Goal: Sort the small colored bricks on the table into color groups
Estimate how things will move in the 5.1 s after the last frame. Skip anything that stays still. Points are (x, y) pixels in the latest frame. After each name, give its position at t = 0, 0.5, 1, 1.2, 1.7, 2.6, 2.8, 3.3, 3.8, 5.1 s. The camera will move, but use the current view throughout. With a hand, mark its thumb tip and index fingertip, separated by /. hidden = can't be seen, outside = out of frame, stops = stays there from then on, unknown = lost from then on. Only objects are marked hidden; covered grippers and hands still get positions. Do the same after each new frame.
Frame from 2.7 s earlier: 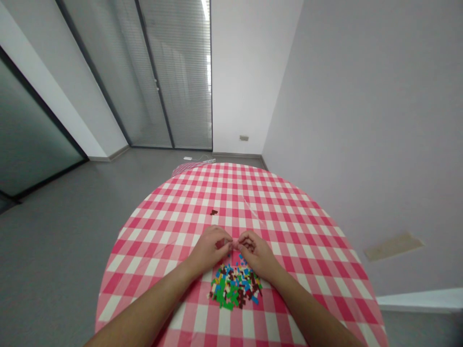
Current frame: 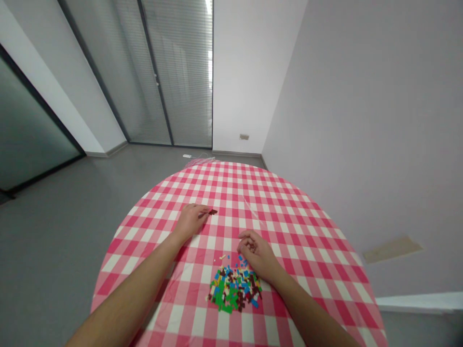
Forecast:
left hand: (209, 213)/(212, 211) (207, 212)/(212, 209) (205, 220)/(209, 221) (212, 232)/(215, 232) (218, 266)/(224, 270) (216, 264)/(221, 268) (216, 263)/(222, 266) (218, 260)/(223, 263) (218, 260)/(222, 264) (226, 264)/(227, 263)
right hand: (241, 246)/(239, 239) (241, 246)/(239, 239) (238, 254)/(236, 253) (237, 265)/(234, 266) (231, 278)/(226, 278) (227, 280)/(227, 284) (230, 263)/(230, 269) (234, 260)/(232, 264) (234, 261)/(232, 265) (236, 255)/(232, 258)

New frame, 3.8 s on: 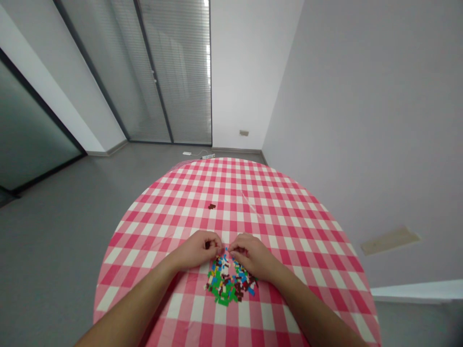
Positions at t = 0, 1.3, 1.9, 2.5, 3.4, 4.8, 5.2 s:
small brown brick: hidden (228, 245) (228, 245) (208, 221) (208, 208) hidden hidden
left hand: (217, 252)/(220, 255) (224, 255)/(225, 255) (227, 247)/(230, 249) (205, 221)/(206, 224) (205, 209)/(205, 212) unknown
right hand: (232, 253)/(230, 256) (233, 246)/(230, 250) (233, 246)/(229, 239) (240, 235)/(237, 233) (240, 235)/(237, 233) (238, 237)/(235, 236) (241, 254)/(238, 253)

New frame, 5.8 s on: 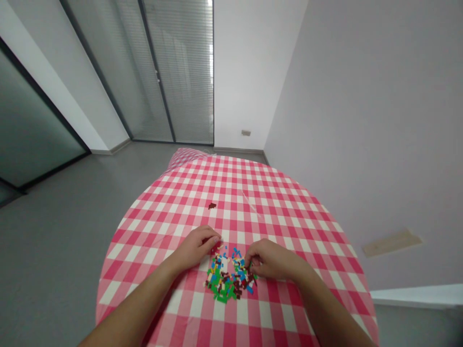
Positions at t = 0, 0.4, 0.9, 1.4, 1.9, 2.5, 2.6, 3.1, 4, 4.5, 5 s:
long brown brick: (247, 267) (245, 268) (235, 246) (229, 247) (220, 233) (212, 214) stops
left hand: (218, 237)/(222, 243) (219, 238)/(222, 243) (227, 251)/(230, 248) (228, 247)/(230, 247) (218, 235)/(219, 234) (209, 213)/(211, 212) (210, 217)/(211, 214) (213, 222)/(214, 218) (210, 219)/(211, 217) (211, 230)/(212, 229) (226, 312)/(235, 253)
right hand: (258, 266)/(245, 271) (253, 268)/(244, 270) (239, 250)/(236, 250) (232, 249)/(229, 249) (246, 234)/(244, 234) (249, 233)/(247, 233) (249, 233)/(246, 234) (248, 233)/(246, 234) (249, 234)/(246, 234) (246, 239)/(243, 236) (261, 292)/(251, 269)

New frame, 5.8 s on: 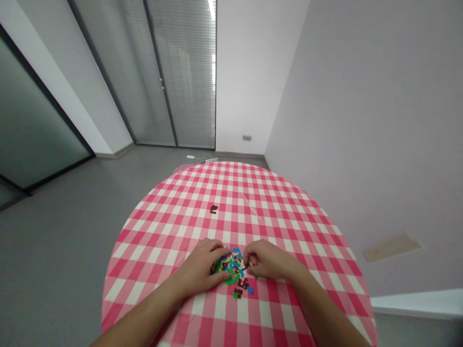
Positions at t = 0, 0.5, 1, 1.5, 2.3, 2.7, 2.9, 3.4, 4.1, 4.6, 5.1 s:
small brown brick: hidden (244, 264) (240, 248) (233, 237) (210, 218) (211, 217) (211, 216) stops
left hand: (228, 277)/(233, 252) (228, 271)/(232, 254) (225, 248)/(226, 238) (231, 239)/(234, 237) (208, 218)/(209, 218) (209, 221)/(211, 219) (209, 222)/(212, 219) (208, 223)/(213, 217) (213, 226)/(217, 226) (225, 248)/(227, 251) (222, 250)/(224, 255)
right hand: (254, 269)/(246, 269) (252, 266)/(245, 270) (242, 250)/(240, 251) (237, 238)/(238, 238) (244, 233)/(246, 236) (244, 234)/(246, 236) (244, 234)/(246, 236) (244, 234)/(246, 237) (244, 238)/(242, 238) (253, 257)/(246, 262) (239, 270)/(236, 280)

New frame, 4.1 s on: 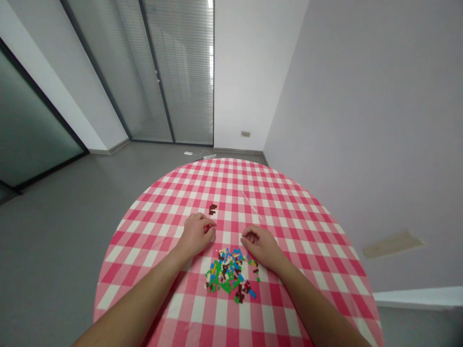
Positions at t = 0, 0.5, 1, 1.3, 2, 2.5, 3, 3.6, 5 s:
flat green brick: hidden hidden hidden hidden (222, 285) (249, 225) (249, 222) (251, 223) (255, 222)
left hand: (212, 226)/(216, 226) (225, 250)/(227, 253) (222, 252)/(224, 258) (214, 255)/(217, 261) (215, 254)/(216, 258) stops
right hand: (245, 239)/(243, 239) (255, 259)/(248, 264) (240, 273)/(237, 284) (227, 285)/(230, 294) (225, 286)/(224, 290) (254, 228)/(250, 224) (255, 230)/(247, 227) (253, 225)/(250, 224) (259, 223)/(256, 223)

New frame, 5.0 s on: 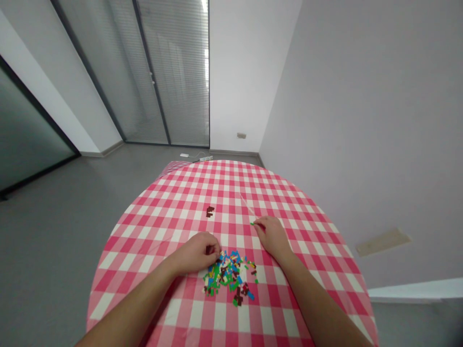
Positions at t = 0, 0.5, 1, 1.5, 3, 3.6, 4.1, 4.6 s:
flat green brick: (252, 224) (251, 223) (254, 227) (253, 227) (252, 215) stops
left hand: (216, 254)/(216, 260) (216, 254)/(216, 260) (216, 254)/(216, 260) (216, 255)/(215, 261) (216, 254)/(216, 260) (216, 255)/(216, 261) (216, 256)/(218, 260) (206, 295)/(204, 270)
right hand: (256, 224)/(253, 224) (256, 224)/(252, 224) (261, 228)/(253, 223) (257, 228)/(252, 222) (255, 225)/(250, 218) (255, 225)/(249, 215) (253, 226)/(249, 216) (239, 296)/(235, 288)

